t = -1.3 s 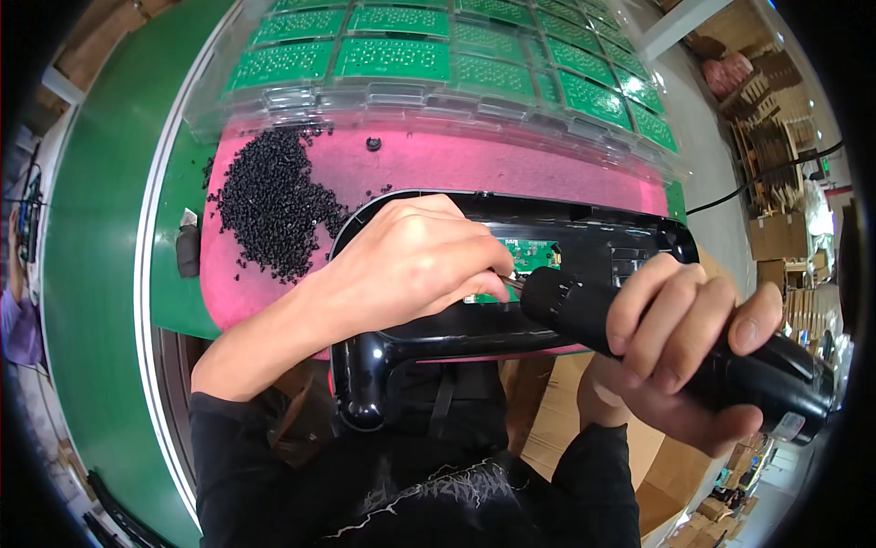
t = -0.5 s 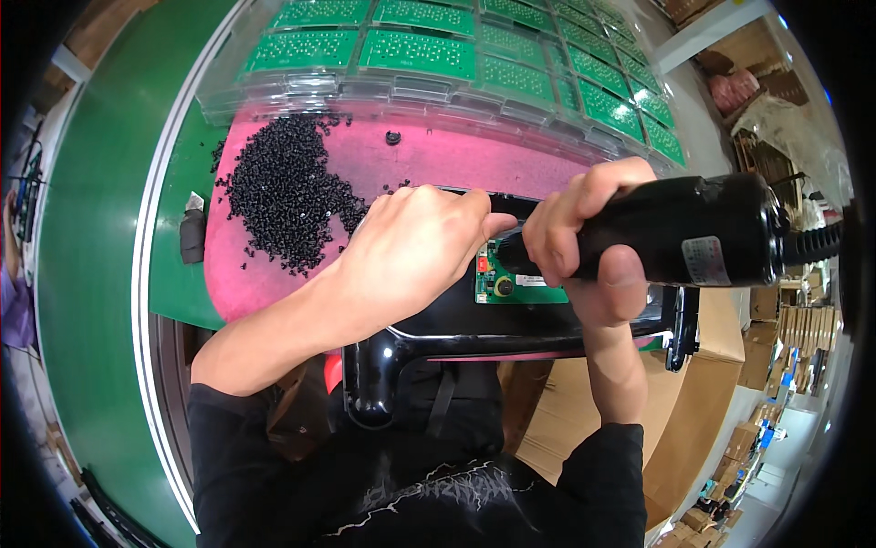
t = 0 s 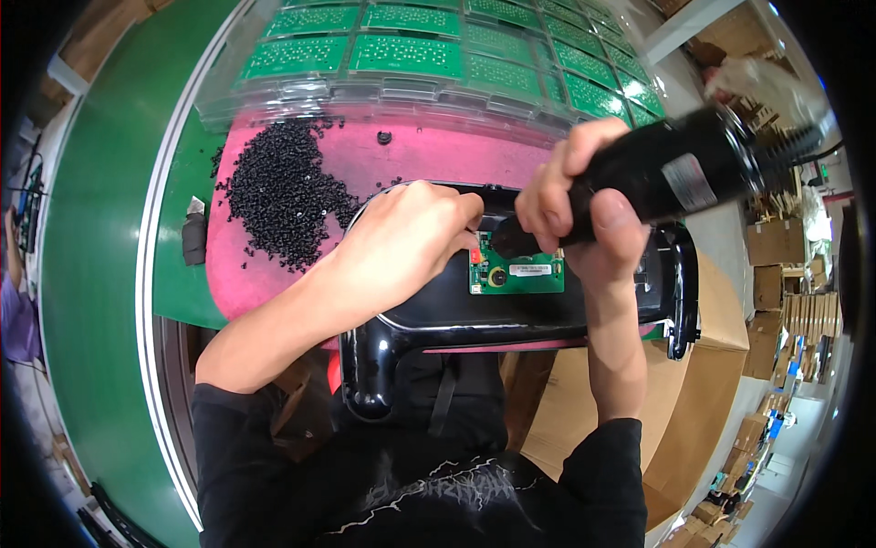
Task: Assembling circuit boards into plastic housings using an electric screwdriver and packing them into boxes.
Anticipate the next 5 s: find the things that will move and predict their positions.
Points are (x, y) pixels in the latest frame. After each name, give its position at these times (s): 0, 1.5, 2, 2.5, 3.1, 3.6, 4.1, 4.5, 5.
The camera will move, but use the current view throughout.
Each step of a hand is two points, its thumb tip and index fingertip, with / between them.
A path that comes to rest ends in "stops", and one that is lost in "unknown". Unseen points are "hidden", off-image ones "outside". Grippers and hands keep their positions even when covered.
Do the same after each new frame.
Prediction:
black electric screwdriver: (630, 185) (677, 324) (654, 291) (636, 308) (631, 301) (625, 310) (624, 318) (676, 338) (683, 346)
left hand: (468, 237)/(462, 221) (490, 271)/(496, 258) (490, 267)/(480, 255) (498, 237)/(477, 226) (489, 254)/(482, 235) (488, 254)/(482, 237) (491, 261)/(486, 244) (497, 296)/(502, 274) (501, 287)/(511, 273)
right hand: (587, 199)/(572, 151) (742, 414)/(730, 290) (702, 332)/(649, 247) (612, 365)/(604, 261) (648, 355)/(625, 258) (623, 373)/(607, 266) (605, 390)/(572, 279) (734, 422)/(718, 319) (747, 425)/(738, 328)

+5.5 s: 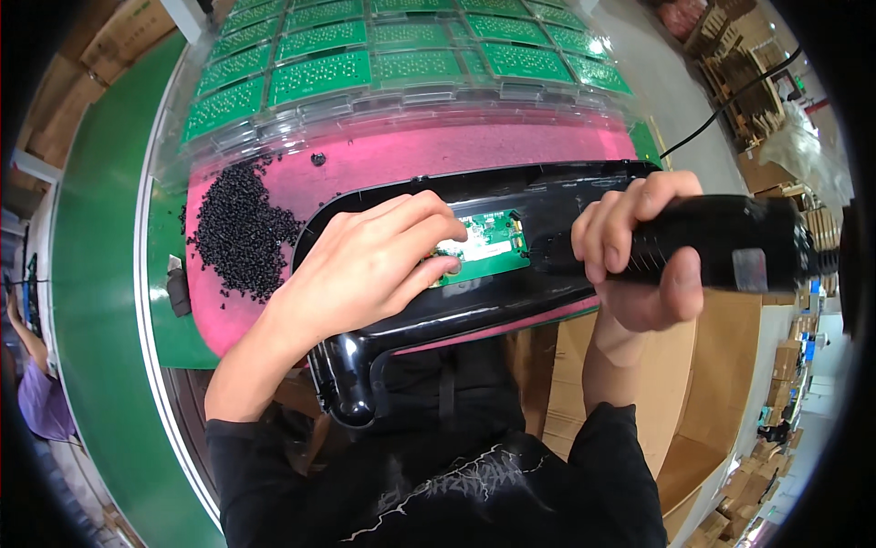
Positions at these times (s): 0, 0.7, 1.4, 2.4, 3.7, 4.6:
black electric screwdriver: (668, 245) (642, 209) (590, 126) stops
black plastic housing with circuit board: (493, 253) (493, 253) (513, 253) (534, 225) hidden (93, 312)
empty open cardboard box: (671, 384) (671, 384) (671, 384) (704, 379) (715, 357) (715, 357)
left hand: (448, 264)/(453, 236) (442, 268)/(443, 249) (438, 265)/(438, 252) (399, 227)/(403, 225) (98, 316)/(83, 296) (104, 328)/(95, 316)
right hand: (696, 259)/(640, 193) (636, 237)/(587, 181) (687, 197)/(665, 207) (669, 362)/(697, 364) (619, 380)/(629, 383) (627, 385)/(630, 386)

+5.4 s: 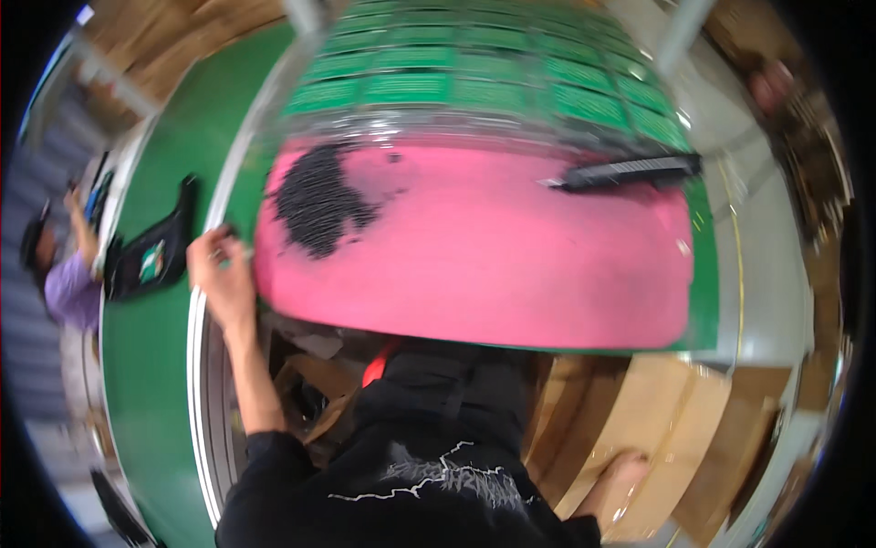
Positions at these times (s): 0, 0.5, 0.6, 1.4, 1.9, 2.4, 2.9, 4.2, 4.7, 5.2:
small dark box cutter: hidden (537, 399) (592, 419) (693, 368) (660, 433) (600, 536) (602, 541) (698, 378) (664, 366) (643, 467)
left hand: (228, 237)/(221, 230) (536, 419)/(544, 424) (571, 435)/(589, 433) (549, 409)/(555, 401) (542, 413)/(544, 409) (533, 409)/(535, 406) (526, 403)/(528, 402) (539, 437)/(540, 432) stops
right hand: (642, 453)/(645, 455) (607, 425)/(609, 414) (603, 450)/(606, 406) (690, 366)/(697, 366) (657, 434)/(663, 431) (597, 540)/(606, 538) (603, 540)/(603, 544) (699, 376)/(700, 382) (668, 369)/(661, 374) (639, 468)/(636, 474)

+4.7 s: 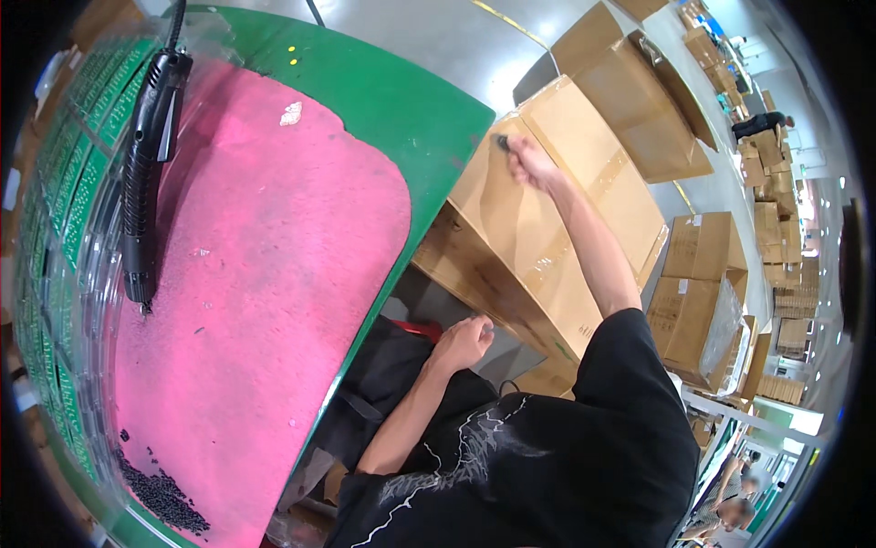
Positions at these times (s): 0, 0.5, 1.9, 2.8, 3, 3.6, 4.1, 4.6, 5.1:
taped cardboard box of housings: (547, 219) (547, 219) (547, 219) (547, 219) (547, 219) (550, 214) (548, 222) (549, 230) (563, 230)
small dark box cutter: (504, 142) (598, 218) (620, 199) (616, 195) (548, 138) (504, 119) (477, 133) (489, 126) (552, 135)
left hand: (491, 335)/(487, 326) (493, 335)/(489, 326) (495, 324)/(492, 315) (492, 332)/(488, 323) (481, 330)/(478, 322) (476, 319)/(474, 311) (449, 274)/(449, 270) (452, 287)/(434, 271) (457, 287)/(440, 270)
right hand: (510, 139)/(510, 148) (596, 222)/(602, 226) (613, 201)/(623, 209) (605, 200)/(610, 206) (540, 144)/(541, 147) (504, 133)/(512, 123) (468, 140)/(482, 147) (477, 140)/(494, 142) (541, 143)/(549, 154)

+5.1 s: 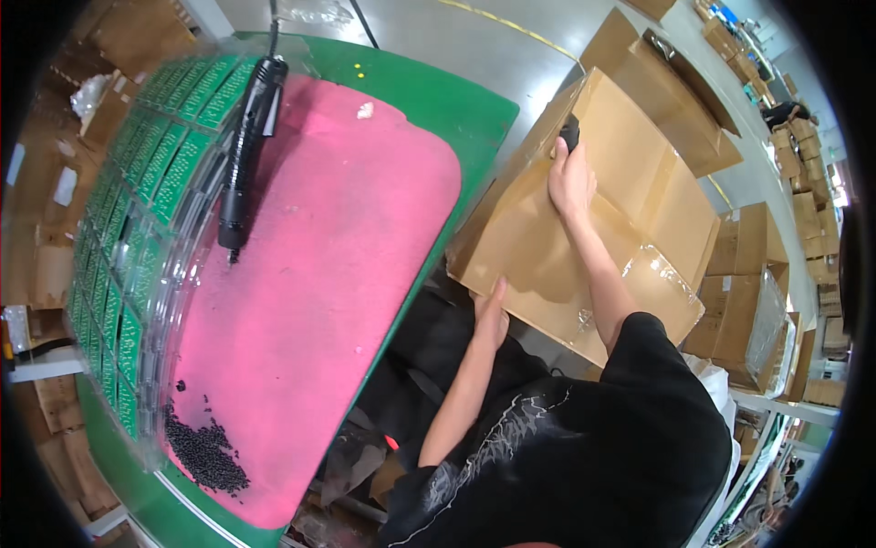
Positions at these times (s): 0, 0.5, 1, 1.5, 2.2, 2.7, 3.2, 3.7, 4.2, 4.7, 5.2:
taped cardboard box of housings: (591, 219) (567, 224) (559, 254) (555, 259) (554, 255) (555, 256) (555, 258) (556, 255) (557, 259) (564, 233) (574, 232)
small dark box cutter: (569, 133) (531, 142) (519, 145) hidden hidden hidden hidden hidden hidden hidden hidden
left hand: (502, 279)/(486, 268) (475, 277)/(451, 267) (502, 230)/(473, 230) (485, 237)/(463, 235) (501, 238)/(477, 229) (493, 242)/(473, 230) (489, 244)/(468, 233) (510, 233)/(473, 218) (504, 232)/(472, 219) (499, 234)/(476, 220) (482, 240)/(462, 227)
right hand: (560, 140)/(570, 151) (521, 150)/(529, 156) (516, 150)/(512, 142) (489, 143)/(469, 139) (495, 147)/(476, 148) (498, 148)/(481, 148) (521, 135)/(507, 129) (501, 150)/(488, 147) (489, 163)/(475, 158) (487, 183)/(474, 177) (522, 122)/(529, 111)

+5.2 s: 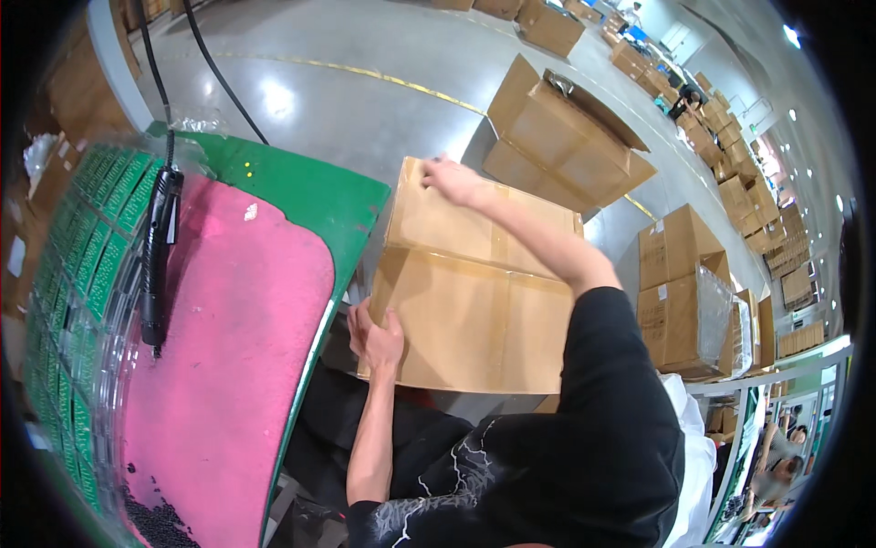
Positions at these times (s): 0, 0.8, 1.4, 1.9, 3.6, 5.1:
taped cardboard box of housings: (479, 288) (503, 294) (497, 312) (505, 297) (479, 290) (483, 296)
small dark box cutter: hidden (520, 279) (626, 389) (646, 388) hidden (593, 353)
left hand: (392, 309)/(372, 299) (376, 320)/(372, 317) (354, 365)/(352, 353) (375, 374)/(394, 353) (388, 363)/(372, 326) (433, 358)/(438, 350)
right hand: (424, 187)/(430, 174) (520, 284)/(529, 281) (617, 398)/(624, 398) (635, 380)/(630, 387) unknown

